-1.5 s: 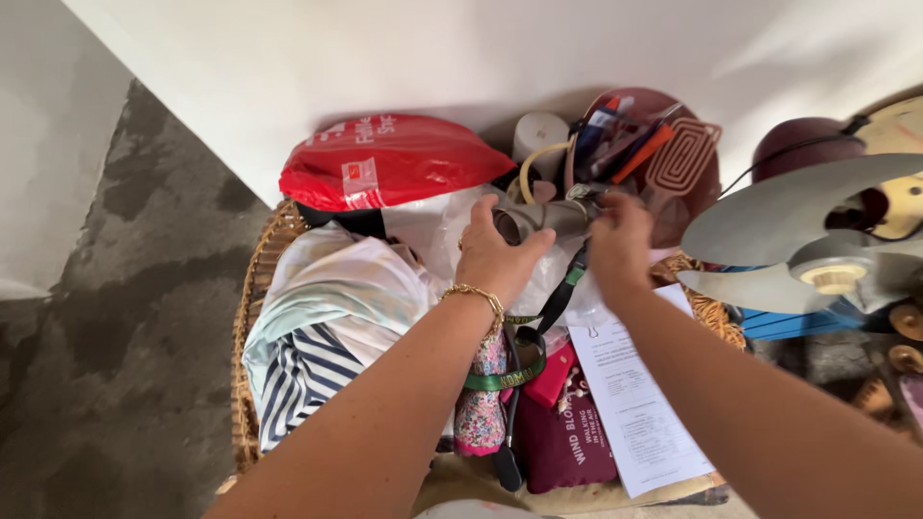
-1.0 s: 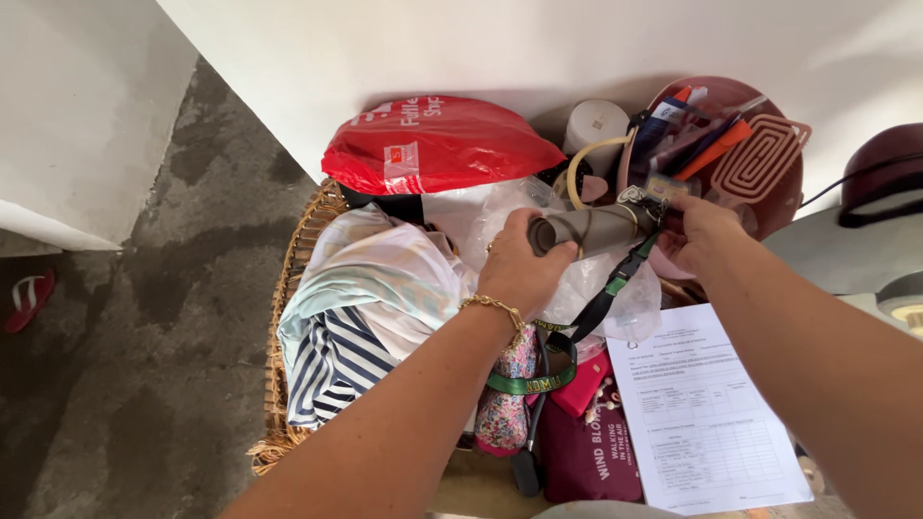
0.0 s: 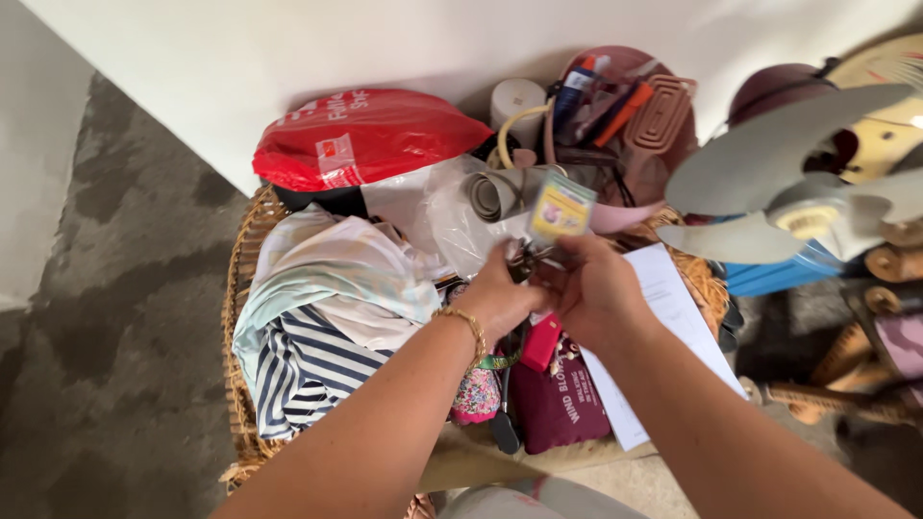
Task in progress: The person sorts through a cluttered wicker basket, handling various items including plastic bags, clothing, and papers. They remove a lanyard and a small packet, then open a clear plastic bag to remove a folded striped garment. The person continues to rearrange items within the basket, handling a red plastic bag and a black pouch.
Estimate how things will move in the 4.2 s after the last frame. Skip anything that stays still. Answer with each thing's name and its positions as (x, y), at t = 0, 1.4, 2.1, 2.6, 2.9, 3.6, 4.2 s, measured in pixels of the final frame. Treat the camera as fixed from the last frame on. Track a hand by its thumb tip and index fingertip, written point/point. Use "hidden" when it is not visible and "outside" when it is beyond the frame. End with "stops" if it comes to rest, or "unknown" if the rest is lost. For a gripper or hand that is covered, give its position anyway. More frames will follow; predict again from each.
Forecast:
green lanyard with ID card and keys: (541, 259) (508, 510) outside outside (504, 392) (644, 302) (657, 310)
gray roll with gold lines: (512, 192) (512, 192) (512, 192) (512, 192) (512, 192) (512, 192) (563, 129)
left hand: (551, 296)/(518, 240) (467, 361)/(460, 356) (481, 510)/(490, 456) (425, 348)/(433, 342) (493, 410)/(494, 391) (666, 274)/(644, 263) (553, 134)/(518, 147)
right hand: (567, 234)/(553, 231) (687, 292)/(675, 278) (685, 282)/(676, 273) (487, 479)/(448, 442) (573, 336)/(571, 320) (626, 304)/(631, 288) (667, 310)/(672, 285)

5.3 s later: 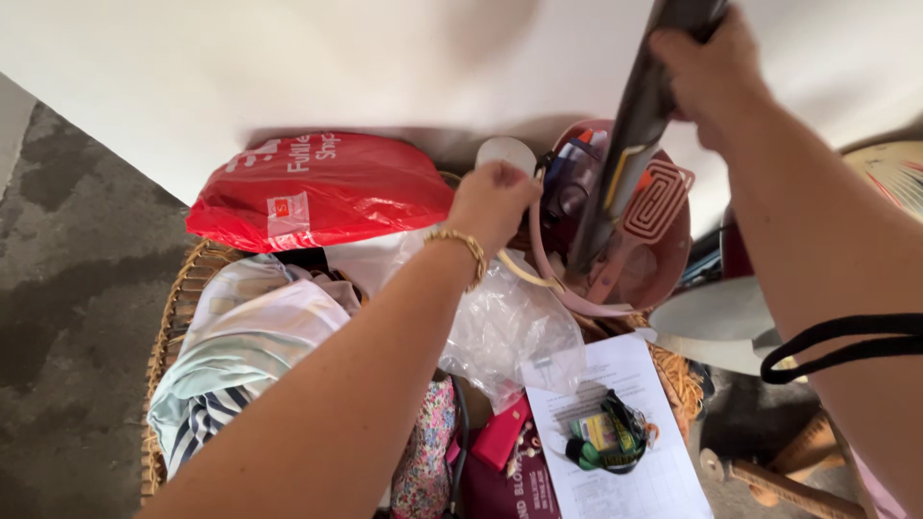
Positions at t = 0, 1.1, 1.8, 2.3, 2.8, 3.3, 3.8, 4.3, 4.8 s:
gray roll with gold lines: (642, 115) (835, 85) (835, 74) (767, 48) (694, 77) hidden hidden hidden hidden
large clear plastic bag: (498, 324) (498, 324) (498, 324) (498, 324) (498, 324) (498, 324) (497, 286) (317, 339) (252, 434)
left hand: (537, 185)/(529, 183) (678, 192)/(705, 164) (614, 188)/(613, 178) (597, 191)/(589, 176) (570, 193)/(578, 132) (421, 255)/(423, 242) (265, 360)/(268, 346) (172, 363)/(208, 348) outside
right hand: (656, 36)/(686, 20) (748, 143)/(763, 131) (803, 89)/(828, 66) (780, 56)/(801, 27) (671, 126)/(684, 138) (483, 186)/(484, 173) (435, 326)/(430, 257) (251, 500)/(169, 467) (460, 507)/(454, 460)

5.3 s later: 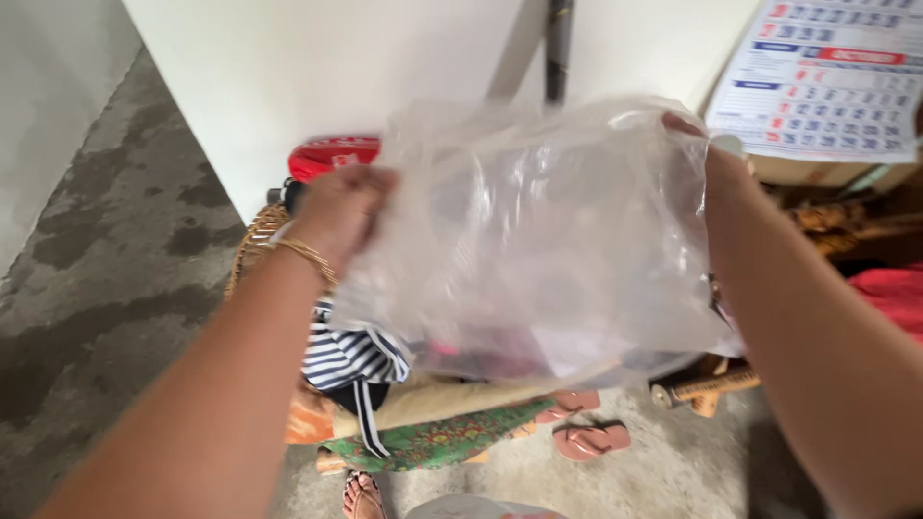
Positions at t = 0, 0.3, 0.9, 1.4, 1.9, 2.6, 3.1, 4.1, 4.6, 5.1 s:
large clear plastic bag: (534, 238) (569, 246) (459, 309) (493, 331) (509, 290) (505, 226) (462, 231) (419, 307) (375, 381) outside
left hand: (394, 181)/(396, 181) (346, 148)/(363, 111) (419, 201)/(419, 169) (369, 213)/(377, 204) (416, 251)/(416, 241) (302, 139)/(316, 122) (281, 164)/(309, 183) (346, 187)/(210, 112) (166, 415)/(148, 440) outside/(67, 262)
right hand: (644, 122)/(627, 109) (711, 209)/(692, 205) (624, 297)/(603, 299) (588, 308)/(589, 304) (623, 269)/(606, 278) (706, 236)/(620, 229) (660, 183)/(663, 182) (472, 98)/(456, 105) (417, 100)/(404, 121) (116, 334)/(169, 303)

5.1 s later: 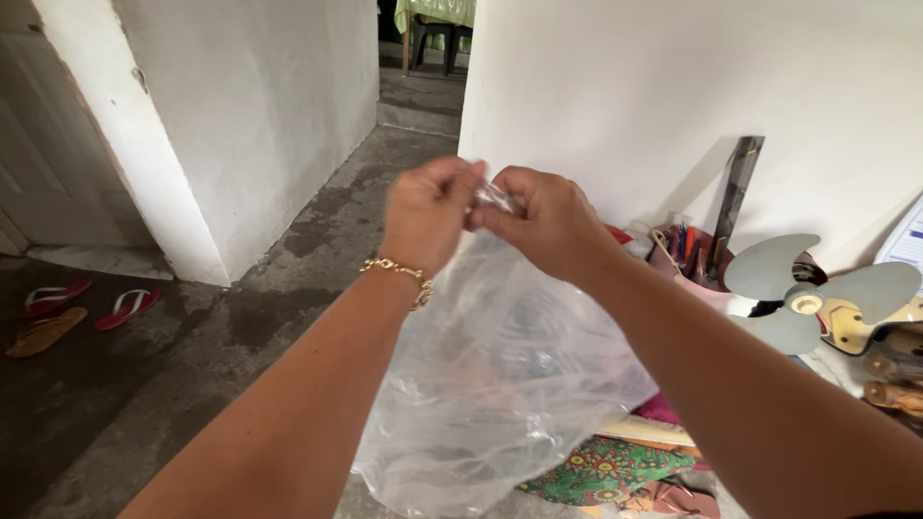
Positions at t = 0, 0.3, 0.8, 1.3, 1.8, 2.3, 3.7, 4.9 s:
large clear plastic bag: (483, 368) (442, 320) (460, 301) (448, 305) (472, 373) (437, 346) (430, 326) (493, 373)
left hand: (483, 160)/(487, 176) (282, 111)/(293, 140) (271, 145)/(276, 162) (233, 153)/(231, 178) (494, 233)/(480, 217) (290, 136)/(293, 156) (160, 213)/(178, 230) (426, 281)/(421, 278)
right hand: (484, 217)/(500, 215) (585, 262)/(593, 261) (670, 183)/(654, 199) (652, 201)/(635, 223) (504, 229)/(507, 216) (583, 334)/(600, 337) (720, 274)/(715, 275) (633, 278)/(673, 236)

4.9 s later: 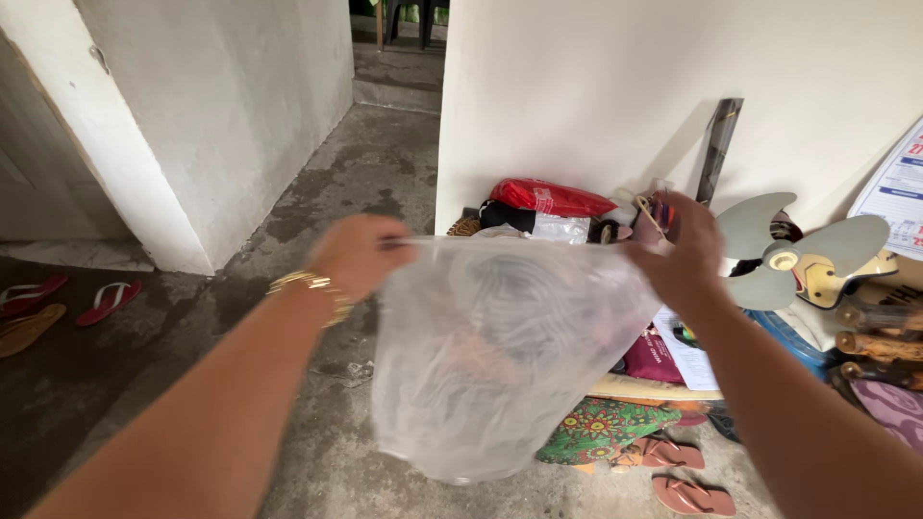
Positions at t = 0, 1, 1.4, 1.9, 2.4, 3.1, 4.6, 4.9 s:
large clear plastic bag: (490, 346) (511, 368) (510, 314) (509, 277) (503, 330) (499, 272) (583, 211) (573, 224)
pastel mint and white garment: (504, 238) (504, 238) (504, 238) (504, 238) (495, 237) (439, 177) (557, 159) (543, 185)
left hand: (417, 257)/(411, 255) (357, 282)/(345, 285) (352, 234)/(341, 237) (377, 203)/(375, 203) (484, 233)/(477, 225) (424, 169)/(428, 175) (608, 115)/(593, 128) (584, 131)/(581, 134)
right hand: (626, 242)/(664, 198) (713, 269)/(708, 277) (667, 248)/(666, 258) (667, 254)/(664, 262) (649, 278)/(648, 282) (602, 201)/(610, 211) (622, 99)/(572, 96) (601, 132)/(589, 135)

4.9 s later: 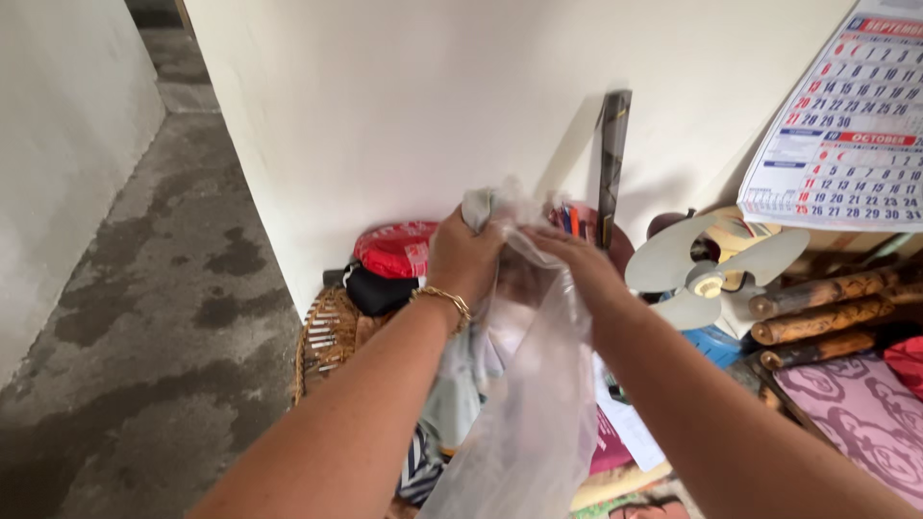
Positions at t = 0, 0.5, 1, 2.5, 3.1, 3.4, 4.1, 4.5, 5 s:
large clear plastic bag: (526, 375) (577, 332) (484, 381) (516, 323) (587, 365) (532, 344) (518, 291) (476, 281) (443, 345)
pastel mint and white garment: (469, 339) (384, 375) (426, 449) (543, 447) (545, 437) (612, 492) (638, 450) (642, 449) (631, 449)
left hand: (503, 222)/(496, 215) (320, 266)/(293, 259) (476, 329)/(441, 314) (526, 310)/(551, 302) (490, 315)/(518, 310) (492, 308)/(485, 283) (538, 271)/(556, 250) (506, 313)/(501, 281) (439, 406)/(463, 456)
right hand: (533, 233)/(512, 228) (624, 177)/(607, 161) (396, 277)/(387, 256) (587, 368)/(578, 373) (610, 369)/(586, 370) (623, 417)/(615, 432) (683, 376)/(671, 365) (682, 373)/(669, 361) (668, 411)/(636, 374)

